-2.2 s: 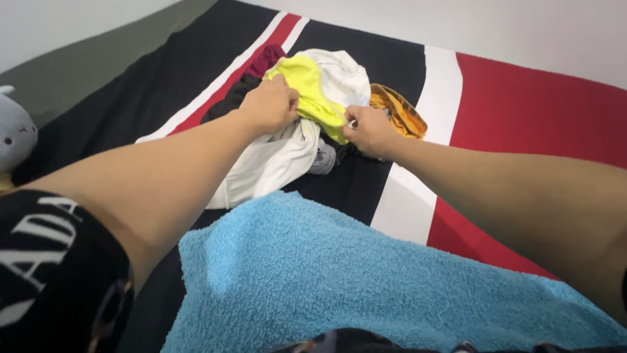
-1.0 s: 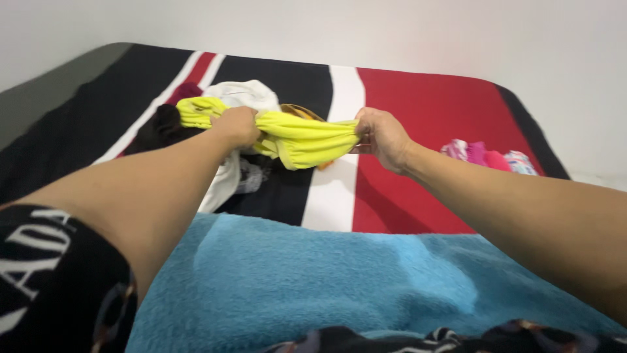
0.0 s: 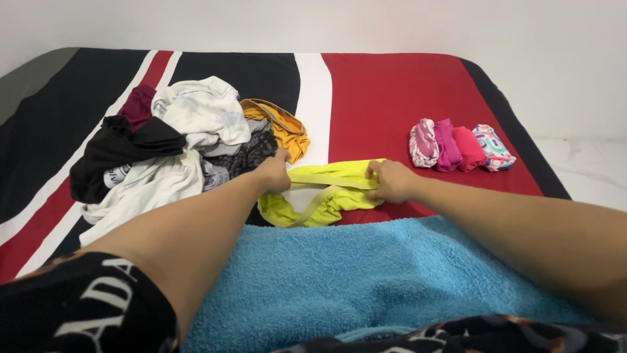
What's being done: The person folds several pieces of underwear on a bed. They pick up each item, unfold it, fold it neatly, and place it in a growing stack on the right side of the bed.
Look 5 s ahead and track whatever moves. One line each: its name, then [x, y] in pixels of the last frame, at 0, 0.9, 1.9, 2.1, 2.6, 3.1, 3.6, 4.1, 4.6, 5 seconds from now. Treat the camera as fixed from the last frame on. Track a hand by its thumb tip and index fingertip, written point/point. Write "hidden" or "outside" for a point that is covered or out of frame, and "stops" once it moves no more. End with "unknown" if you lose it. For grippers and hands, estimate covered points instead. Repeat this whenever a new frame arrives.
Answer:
neon yellow underwear: [325, 191] [340, 163] [335, 154] [337, 151] [340, 126] [337, 77] [347, 180] [347, 166] stops
left hand: [283, 181]/[285, 159] [270, 155]/[281, 135] [246, 128]/[260, 122] [256, 124]/[258, 115] [265, 98]/[263, 103] [237, 60]/[240, 63] [259, 206]/[263, 207] [283, 162]/[282, 144] [320, 203]/[320, 173] [306, 186]/[305, 185]
right hand: [370, 196]/[374, 177] [419, 140]/[404, 137] [426, 136]/[413, 134] [427, 122]/[417, 119] [420, 102]/[428, 106] unknown

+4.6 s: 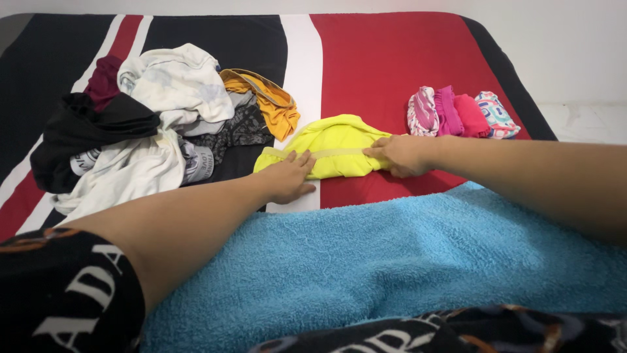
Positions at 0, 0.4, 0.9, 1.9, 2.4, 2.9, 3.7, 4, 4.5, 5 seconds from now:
neon yellow underwear: [338, 148] [338, 148] [342, 142] [337, 158] [324, 161] [330, 157] [330, 164] [330, 164] [331, 169] [321, 141]
left hand: [313, 188]/[312, 157] [298, 170]/[298, 169] [278, 132]/[282, 139] [254, 144]/[258, 144] [238, 144]/[240, 144] [319, 182]/[327, 166] [260, 143]/[247, 129] [254, 158]/[257, 151] [286, 175]/[278, 174] [252, 122]/[258, 117]
right hand: [393, 175]/[364, 149] [390, 160]/[377, 154] [408, 123]/[398, 128] [369, 184]/[354, 182] [403, 159]/[407, 137] [398, 140]/[400, 138] [389, 156]/[375, 140] [394, 129]/[395, 122] [382, 181]/[378, 174] [397, 138]/[387, 121]

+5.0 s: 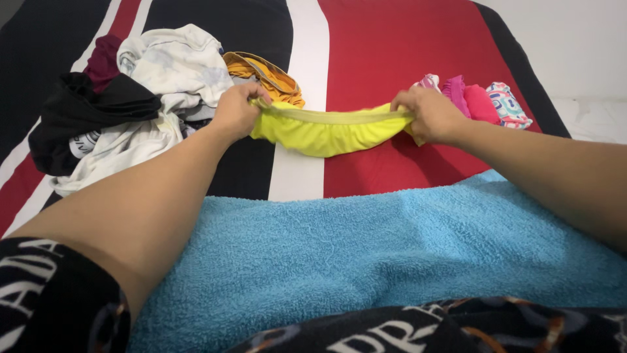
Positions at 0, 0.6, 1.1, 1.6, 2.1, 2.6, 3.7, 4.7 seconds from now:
neon yellow underwear: [329, 130] [327, 134] [329, 41] [339, 149] [340, 140] [341, 130] [325, 161] [346, 163]
left hand: [259, 109]/[266, 104] [262, 109]/[260, 107] [220, 18]/[217, 11] [248, 172]/[257, 169] [287, 176]/[294, 148] [262, 134]/[274, 133] [279, 127]/[286, 125] [352, 155]/[367, 147]
right hand: [407, 129]/[397, 112] [409, 134]/[412, 130] [453, 13]/[454, 13] [424, 158]/[423, 156] [393, 167]/[371, 143] [414, 110]/[407, 118] [342, 140]/[336, 139] [361, 131]/[381, 125]

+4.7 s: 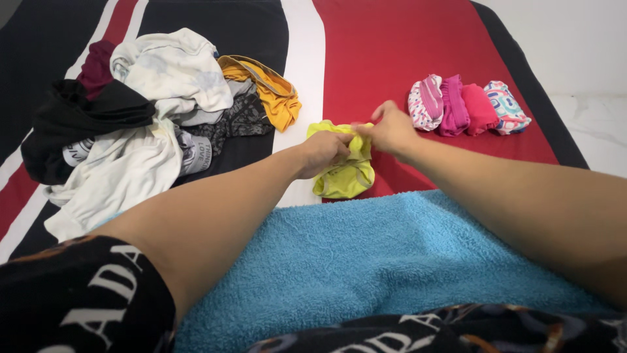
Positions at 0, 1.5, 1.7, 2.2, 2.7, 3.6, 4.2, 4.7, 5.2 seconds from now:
neon yellow underwear: [343, 162] [338, 157] [342, 154] [344, 150] [347, 152] [345, 144] [344, 144] [352, 138] [343, 131]
left hand: [348, 153]/[363, 145] [305, 177]/[335, 168] [329, 170]/[339, 163] [332, 152]/[327, 141] [345, 173]/[334, 157] [344, 150]/[335, 136] [340, 137]/[327, 141] [344, 146]/[337, 133] [344, 130]/[330, 135]
right hand: [358, 129]/[377, 123] [351, 166]/[352, 163] [352, 166]/[355, 161] [345, 162]/[345, 156] [351, 149]/[351, 143] [348, 143]/[348, 138] [354, 152]/[344, 133] [351, 141]/[349, 126] [361, 126]/[350, 131]

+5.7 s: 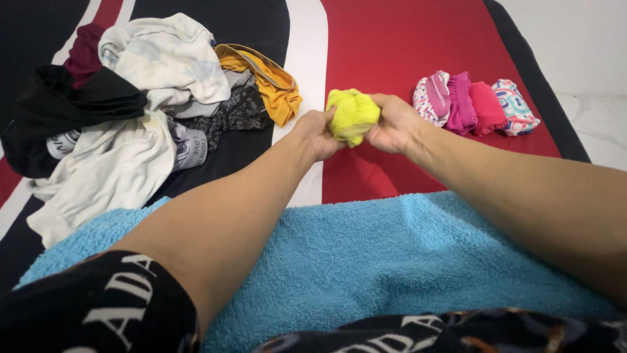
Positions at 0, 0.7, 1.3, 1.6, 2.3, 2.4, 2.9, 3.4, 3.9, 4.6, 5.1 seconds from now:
neon yellow underwear: [352, 115] [356, 124] [353, 119] [337, 109] [332, 101] [338, 101] [349, 108] [354, 113] [353, 119] [348, 110] [357, 114]
left hand: [330, 108]/[347, 108] [344, 101]/[346, 107] [339, 73]/[341, 98] [306, 69]/[318, 89] [287, 81]/[315, 84] [292, 78]/[322, 82] [339, 97]/[330, 98] [323, 93]/[340, 107] [346, 105]/[348, 113] [350, 108]/[351, 107] [343, 91]/[348, 102]
right hand: [368, 98]/[350, 98] [365, 87]/[351, 97] [349, 82]/[337, 102] [346, 102]/[337, 111] [355, 81]/[345, 93] [359, 83]/[343, 95] [360, 105]/[362, 101] [371, 85]/[356, 102] [361, 98]/[358, 106] [362, 107]/[358, 109] [366, 105]/[356, 114]

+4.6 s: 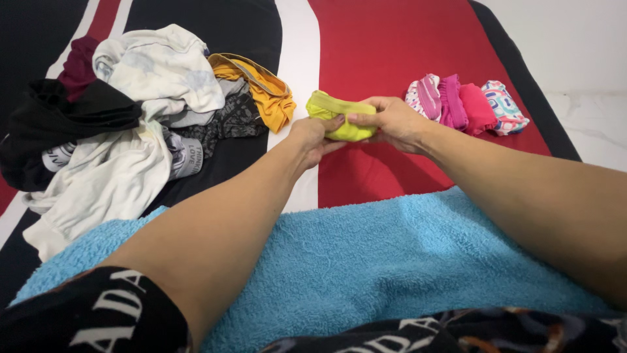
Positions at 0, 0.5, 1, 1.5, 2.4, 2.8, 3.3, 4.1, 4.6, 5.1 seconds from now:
neon yellow underwear: [342, 117] [350, 120] [387, 118] [448, 80] [465, 85] [459, 90] [455, 88] [476, 88] stops
cream white garment: [106, 181] [106, 181] [106, 181] [106, 181] [106, 181] [106, 181] [106, 181] [106, 181] [106, 181] [103, 100]
left hand: [344, 114]/[345, 113] [337, 98]/[343, 109] [365, 114]/[366, 112] [418, 87]/[417, 74] [435, 91]/[433, 88] [436, 105]/[424, 93] [444, 105]/[422, 86] [342, 117]/[328, 96] [233, 158]/[234, 119] [204, 131]/[202, 118]
right hand: [355, 114]/[351, 115] [359, 111]/[350, 120] [399, 121]/[394, 116] [458, 84]/[462, 76] [466, 91]/[466, 86] [456, 107]/[456, 89] [455, 105]/[457, 89] [357, 111]/[361, 82] [329, 146]/[324, 116] [329, 150]/[322, 119]

